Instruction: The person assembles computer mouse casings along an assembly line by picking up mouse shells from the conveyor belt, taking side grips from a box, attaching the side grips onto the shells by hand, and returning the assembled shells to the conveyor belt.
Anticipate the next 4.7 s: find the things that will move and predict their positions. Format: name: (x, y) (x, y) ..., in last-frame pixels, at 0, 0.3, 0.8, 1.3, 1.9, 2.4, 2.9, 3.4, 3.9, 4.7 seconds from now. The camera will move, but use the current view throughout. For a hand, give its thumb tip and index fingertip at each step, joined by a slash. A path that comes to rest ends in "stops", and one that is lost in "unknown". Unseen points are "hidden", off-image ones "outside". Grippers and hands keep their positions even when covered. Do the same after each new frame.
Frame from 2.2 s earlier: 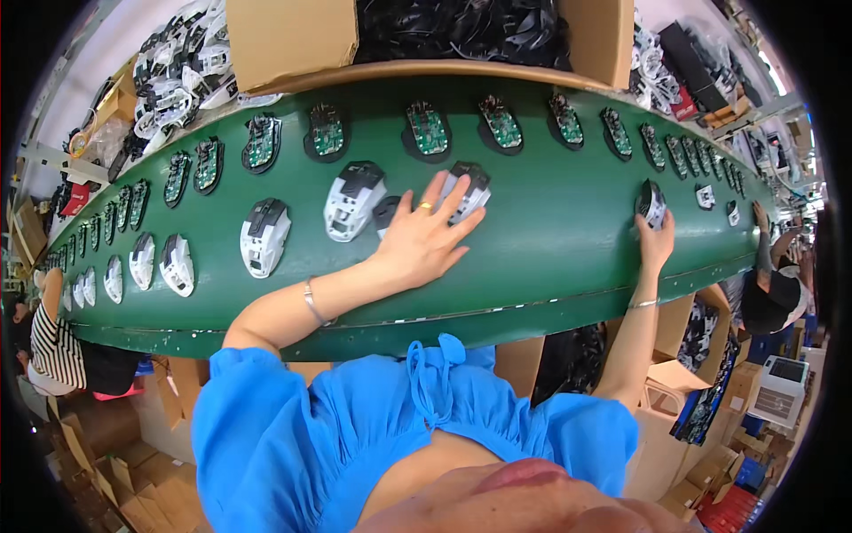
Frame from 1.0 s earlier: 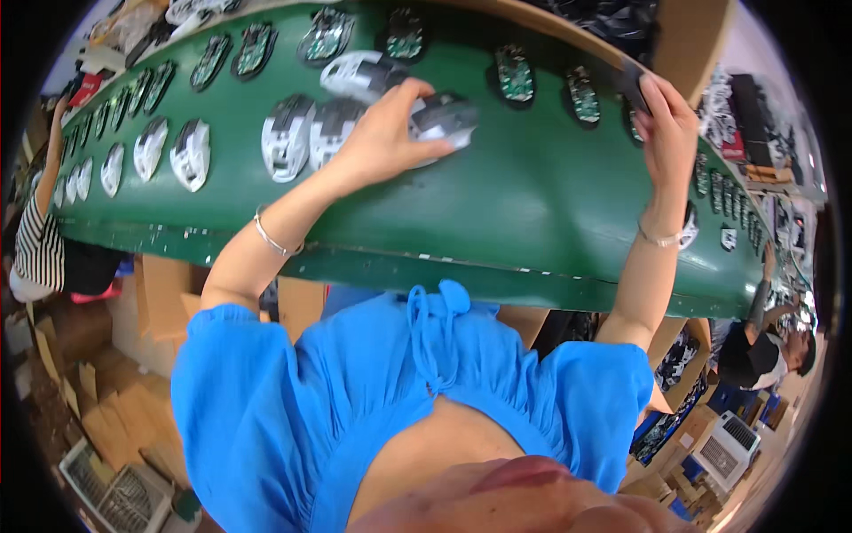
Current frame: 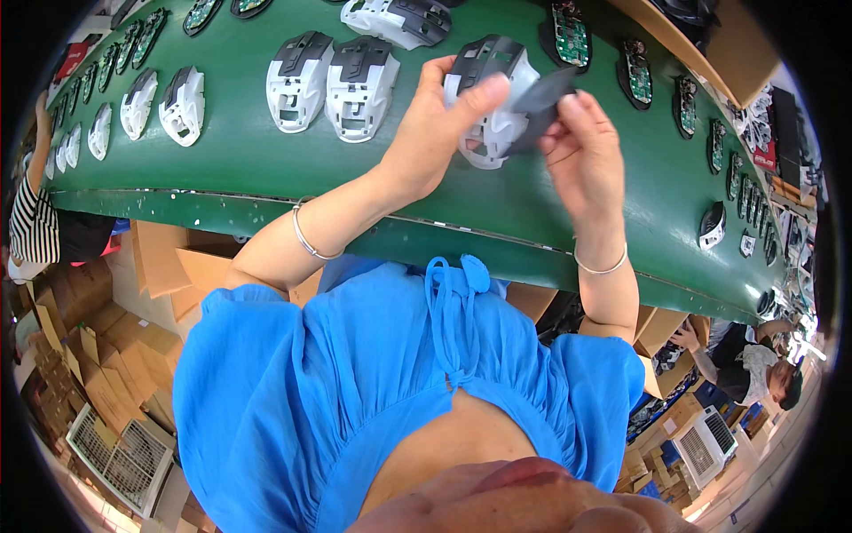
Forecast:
white and black mouse shell: (490, 101) (500, 113) (499, 118) (499, 123) (520, 108) (525, 128) (530, 125) (522, 138) (508, 122) (447, 81)
black side grip: (538, 109) (529, 131) (531, 133) (525, 141) (540, 136) (541, 160) (546, 157) (547, 170) (503, 162) hidden
left hand: (504, 93)/(474, 61) (476, 69)/(488, 72) (485, 79)/(480, 74) (521, 138)/(494, 82) (513, 171)/(499, 97) (500, 184)/(504, 105) (500, 183)/(509, 86) (503, 194)/(500, 106) (482, 172)/(496, 85) (415, 61)/(468, 68)
right hand: (567, 104)/(567, 94) (551, 112)/(547, 111) (545, 112)/(548, 121) (534, 122)/(511, 102) (554, 120)/(541, 95) (542, 144)/(538, 82) (564, 151)/(553, 83) (564, 157)/(541, 95) (496, 173)/(534, 76) (475, 136)/(466, 62)

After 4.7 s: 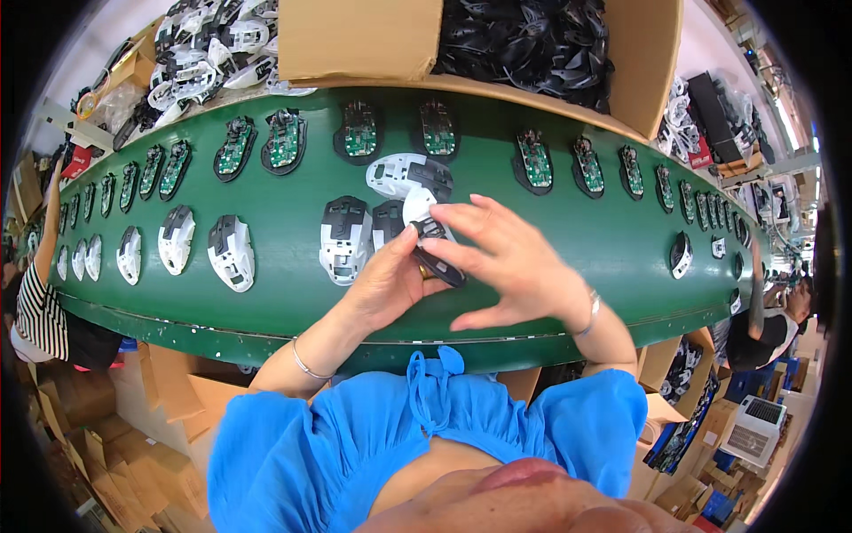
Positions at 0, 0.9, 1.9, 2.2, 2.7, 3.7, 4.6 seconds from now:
white and black mouse shell: (431, 236) (411, 238) (398, 277) (391, 257) (391, 258) (408, 261) (446, 275)
black side grip: hidden (547, 66) (415, 274) (403, 255) (408, 253) (425, 271) (452, 303)
left hand: (408, 226)/(444, 220) (391, 229)/(435, 224) (423, 269)/(442, 238) (416, 259)/(431, 227) (361, 213)/(427, 206) (430, 286)/(419, 227) (444, 316)/(437, 238)
right hand: (458, 276)/(445, 230) (563, 82)/(557, 75) (414, 240)/(407, 215) (436, 227)/(452, 228) (438, 223)/(455, 239) (427, 250)/(421, 198) (461, 309)/(454, 229)

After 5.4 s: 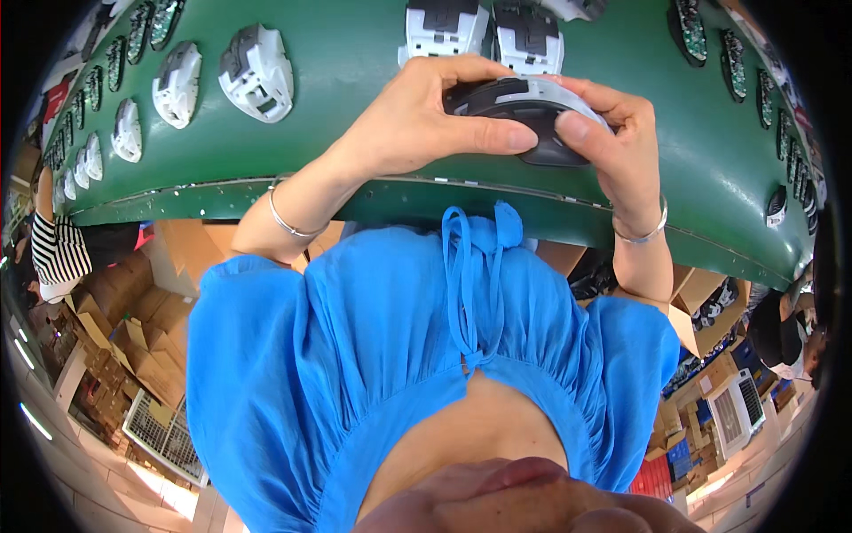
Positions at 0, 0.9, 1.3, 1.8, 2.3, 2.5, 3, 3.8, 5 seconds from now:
white and black mouse shell: (527, 109) (482, 125) (709, 95) (735, 177) (739, 179) (741, 180) stops
white and black mouse shell: (572, 7) (572, 7) (572, 7) (572, 7) (572, 7) outside (427, 26) (415, 30) (428, 90)
white and black mouse shell: (443, 27) (443, 27) (443, 27) (332, 13) (236, 34) stops
white and black mouse shell: (527, 39) (527, 39) (527, 39) (424, 24) (297, 14) stops
black side grip: (539, 133) (651, 102) (696, 95) (724, 174) (729, 176) (732, 177) (739, 180) stops
black side grip: hidden hidden hidden hidden hidden hidden (639, 72) (571, 43) (518, 101)
left hand: (519, 145)/(521, 88) (500, 152)/(471, 70) (514, 101)/(506, 7) (445, 90)/(460, 56) (547, 23)/outside (597, 39)/outside outside (417, 7)/outside (394, 97)/(427, 26)
right hand: (549, 129)/(537, 80) (472, 179)/(487, 80) (722, 132)/(738, 107) (736, 166)/(759, 177) unknown

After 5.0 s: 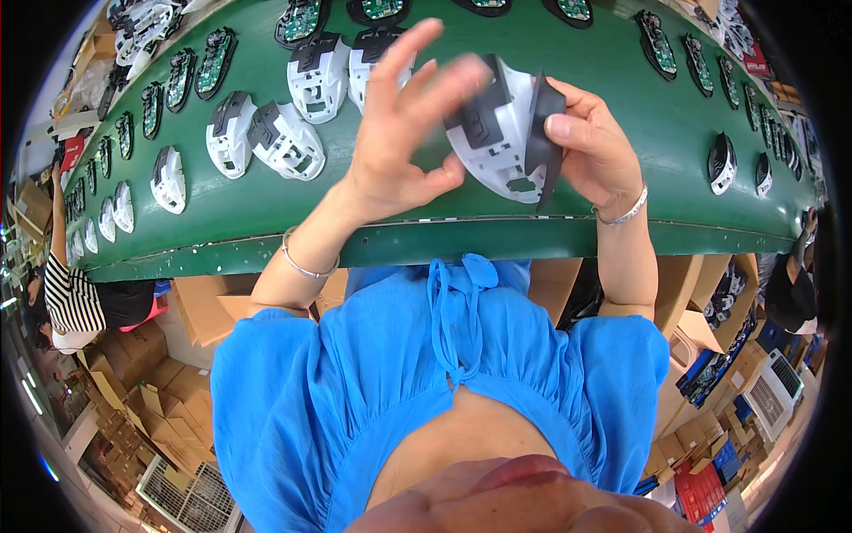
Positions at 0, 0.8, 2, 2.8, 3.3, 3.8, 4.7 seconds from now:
white and black mouse shell: (501, 131) (449, 113) (429, 128) (439, 97) (425, 107) (438, 155) (435, 139)
black side grip: (543, 139) (529, 125) (491, 133) (510, 117) (487, 125) (483, 198) (449, 204)
left hand: (449, 147)/(487, 89) (447, 96)/(452, 66) (445, 112)/(449, 80) (473, 184)/(424, 74) (444, 166)/(413, 85) (434, 228)/(438, 135) (410, 212)/(415, 129)
right hand: (545, 125)/(509, 88) (532, 117)/(539, 82) (487, 128)/(523, 129) (523, 105)/(523, 64) (495, 120)/(513, 57) (487, 201)/(463, 109) (473, 211)/(453, 98)

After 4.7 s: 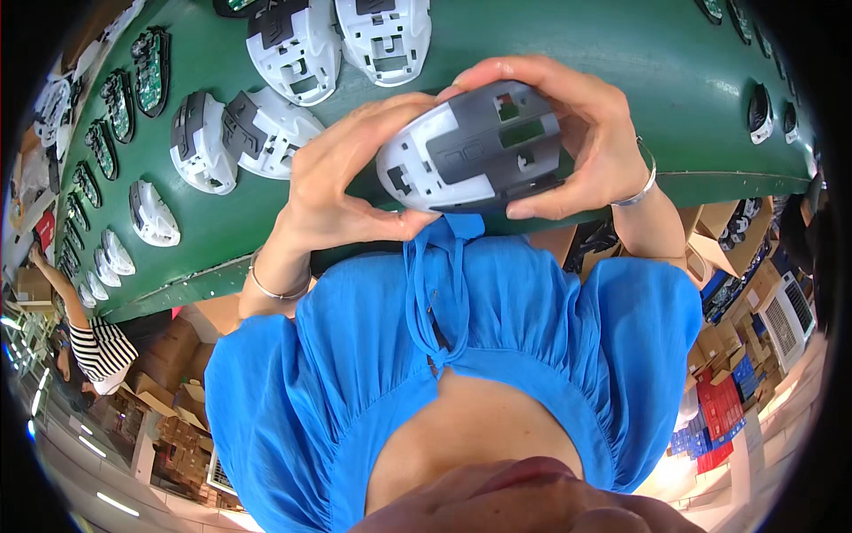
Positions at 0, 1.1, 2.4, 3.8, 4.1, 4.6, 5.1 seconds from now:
white and black mouse shell: (470, 149) (476, 101) (283, 109) (274, 112) (259, 139) (261, 134) (270, 157)
black side grip: hidden hidden hidden (286, 115) (321, 117) (277, 126) (294, 164)
left hand: (435, 204)/(427, 112) (424, 205)/(374, 52) (227, 126)/(317, 71) (333, 202)/(265, 80) (177, 196)/(268, 80) (282, 213)/(272, 90) (315, 219)/(264, 97)
right hand: (513, 209)/(478, 75) (467, 159)/(508, 57) unknown

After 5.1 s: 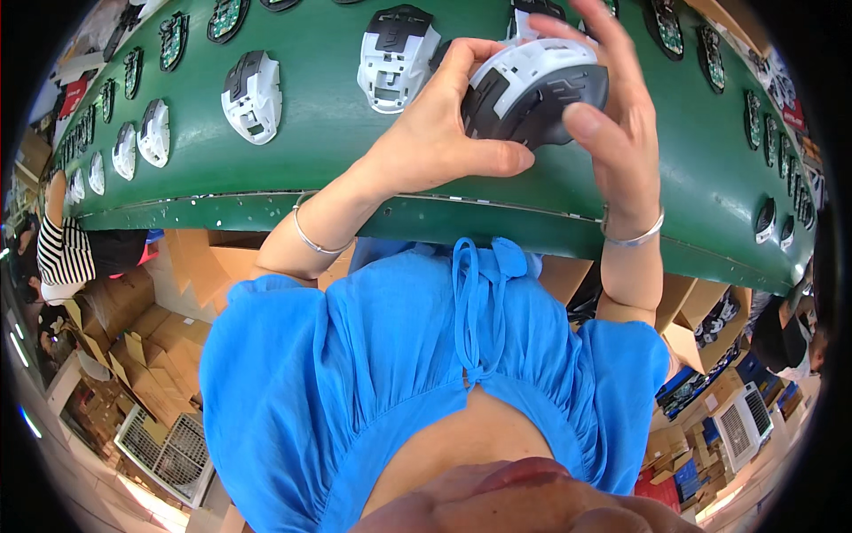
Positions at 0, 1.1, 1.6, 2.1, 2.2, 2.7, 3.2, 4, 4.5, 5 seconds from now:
white and black mouse shell: (532, 91) (527, 85) (519, 115) (525, 148) (523, 165) (515, 147) (505, 119) (495, 130) (734, 119) (730, 154)
white and black mouse shell: (535, 16) (535, 16) (535, 16) (535, 16) (535, 16) (535, 16) (535, 16) (535, 16) (535, 16) (554, 34)
white and black mouse shell: (444, 65) (444, 65) (444, 65) (444, 65) (444, 65) (444, 65) (444, 65) (444, 65) (444, 65) (496, 68)
black side grip: (552, 107) (531, 99) (526, 161) (539, 110) (542, 126) (523, 141) (504, 158) (484, 163) (727, 119) (725, 152)
left hand: (529, 156)/(502, 53) (511, 111)/(507, 55) (507, 168)/(509, 42) (506, 184)/(509, 75) (507, 189)/(511, 82) (490, 189)/(519, 90) (495, 178)/(472, 63) (485, 183)/(480, 84) (517, 191)/(529, 59) (552, 124)/(586, 62)
right hand: (542, 83)/(577, 22) (593, 88)/(558, 35) (545, 174)/(539, 49) (538, 180)/(556, 84) (538, 187)/(557, 93) (520, 183)/(540, 81) (520, 164)/(513, 54) (506, 181)/(510, 87) (747, 158)/(748, 137) (742, 110)/(765, 113)

